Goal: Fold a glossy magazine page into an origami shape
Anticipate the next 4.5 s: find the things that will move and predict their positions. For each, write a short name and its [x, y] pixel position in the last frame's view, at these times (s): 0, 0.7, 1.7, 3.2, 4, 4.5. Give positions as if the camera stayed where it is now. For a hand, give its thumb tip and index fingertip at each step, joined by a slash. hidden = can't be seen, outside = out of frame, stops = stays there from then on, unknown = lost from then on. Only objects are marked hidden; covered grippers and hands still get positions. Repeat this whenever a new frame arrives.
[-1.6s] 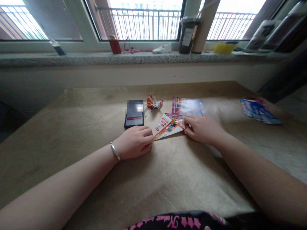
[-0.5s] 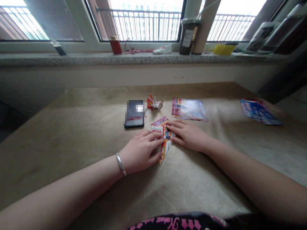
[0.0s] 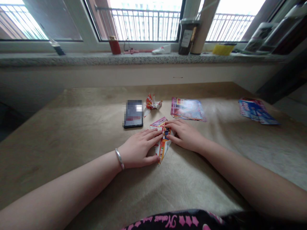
colorful glossy magazine page: [163, 137] [165, 138] [163, 135] [162, 128] stops
left hand: [160, 158]/[165, 136] [159, 155]/[167, 141] [156, 149]/[164, 135] [150, 135]/[152, 130] [150, 135]/[157, 132] [148, 137]/[152, 135]
right hand: [167, 136]/[164, 128] [178, 142]/[176, 140] [175, 143]/[170, 139] [173, 134]/[174, 137] [172, 132]/[175, 131] [172, 134]/[174, 130]

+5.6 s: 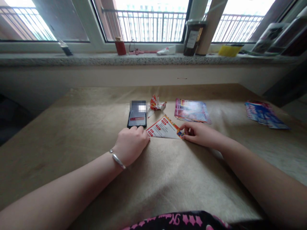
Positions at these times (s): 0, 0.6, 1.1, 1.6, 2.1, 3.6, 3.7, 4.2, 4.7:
left hand: [148, 138]/[142, 141] [157, 146]/[161, 140] [163, 155]/[163, 146] [160, 146]/[161, 148] [156, 140]/[156, 140] [158, 145]/[160, 140] [158, 144]/[161, 139] [158, 145]/[160, 138] [159, 147]/[161, 138]
right hand: [183, 136]/[179, 133] [181, 140]/[177, 141] [178, 145]/[174, 145] [174, 145]/[173, 146] [176, 146]/[173, 145] [178, 138]/[171, 138] [178, 138]/[171, 138] [177, 138]/[171, 138] [177, 138]/[174, 139]

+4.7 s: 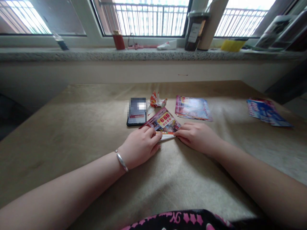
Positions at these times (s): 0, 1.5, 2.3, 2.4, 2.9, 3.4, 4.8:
left hand: [160, 145]/[162, 136] [163, 150]/[167, 136] [165, 153]/[170, 138] [164, 154]/[170, 139] [164, 153]/[169, 141] stops
right hand: [178, 136]/[175, 136] [179, 137]/[178, 139] [177, 139]/[173, 141] [177, 139]/[173, 141] [174, 141]/[172, 141] [178, 138]/[178, 142] [196, 134]/[196, 138]

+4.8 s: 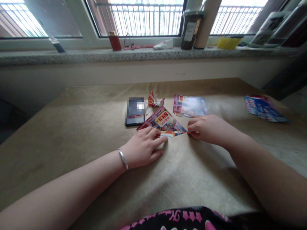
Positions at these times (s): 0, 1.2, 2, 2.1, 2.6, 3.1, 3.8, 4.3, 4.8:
left hand: [163, 151]/[167, 140] [163, 148]/[168, 139] [157, 143]/[161, 143] [155, 143]/[159, 144] [152, 143]/[154, 145] [149, 144]/[150, 147] [154, 142]/[159, 142] [156, 140]/[155, 141] [155, 139]/[156, 140]
right hand: [193, 132]/[194, 136] [172, 138]/[171, 140] [173, 138]/[171, 140] [174, 139]/[171, 140] [174, 138]/[171, 140] [174, 138]/[171, 140] [174, 138]/[173, 140] [183, 136]/[181, 139] [186, 134]/[188, 137]

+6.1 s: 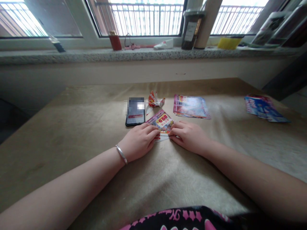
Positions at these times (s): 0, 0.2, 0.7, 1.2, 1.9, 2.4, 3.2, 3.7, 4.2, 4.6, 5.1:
colorful glossy magazine page: [163, 126] [162, 126] [162, 126] [163, 130] [163, 133] [167, 131] [167, 130] [166, 131] [172, 137] [173, 140] [173, 141]
left hand: [156, 139]/[161, 134] [157, 139]/[158, 134] [159, 142]/[158, 139] [160, 150]/[162, 144] [159, 149]/[166, 141] [160, 151]/[168, 145] [157, 139]/[159, 134] [159, 145]/[164, 141] [158, 146]/[171, 145] [156, 143]/[167, 144] [158, 142]/[166, 133]
right hand: [171, 137]/[170, 137] [172, 136]/[172, 135] [173, 137]/[172, 134] [178, 138]/[176, 139] [180, 130]/[180, 128] [181, 130]/[177, 125] [180, 138]/[172, 117] [182, 131]/[177, 129] [181, 126]/[178, 110] [180, 128]/[175, 124] [180, 129]/[175, 126]

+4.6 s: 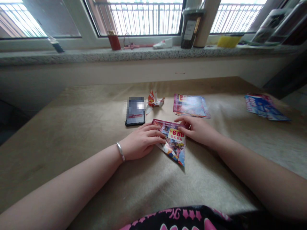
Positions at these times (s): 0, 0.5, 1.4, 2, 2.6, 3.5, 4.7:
colorful glossy magazine page: [173, 139] [173, 140] [173, 142] [173, 139] [166, 126] [167, 127] [166, 131]
left hand: [155, 143]/[167, 144] [158, 142]/[166, 132] [161, 152]/[167, 149] [158, 145]/[166, 145] [153, 133]/[159, 132] [158, 139]/[164, 135] [159, 150]/[165, 141]
right hand: [180, 128]/[175, 124] [180, 129]/[175, 126] [180, 125]/[178, 122] [181, 124]/[179, 123] [174, 142]/[169, 135] [178, 137]/[175, 139] [177, 131]/[173, 130]

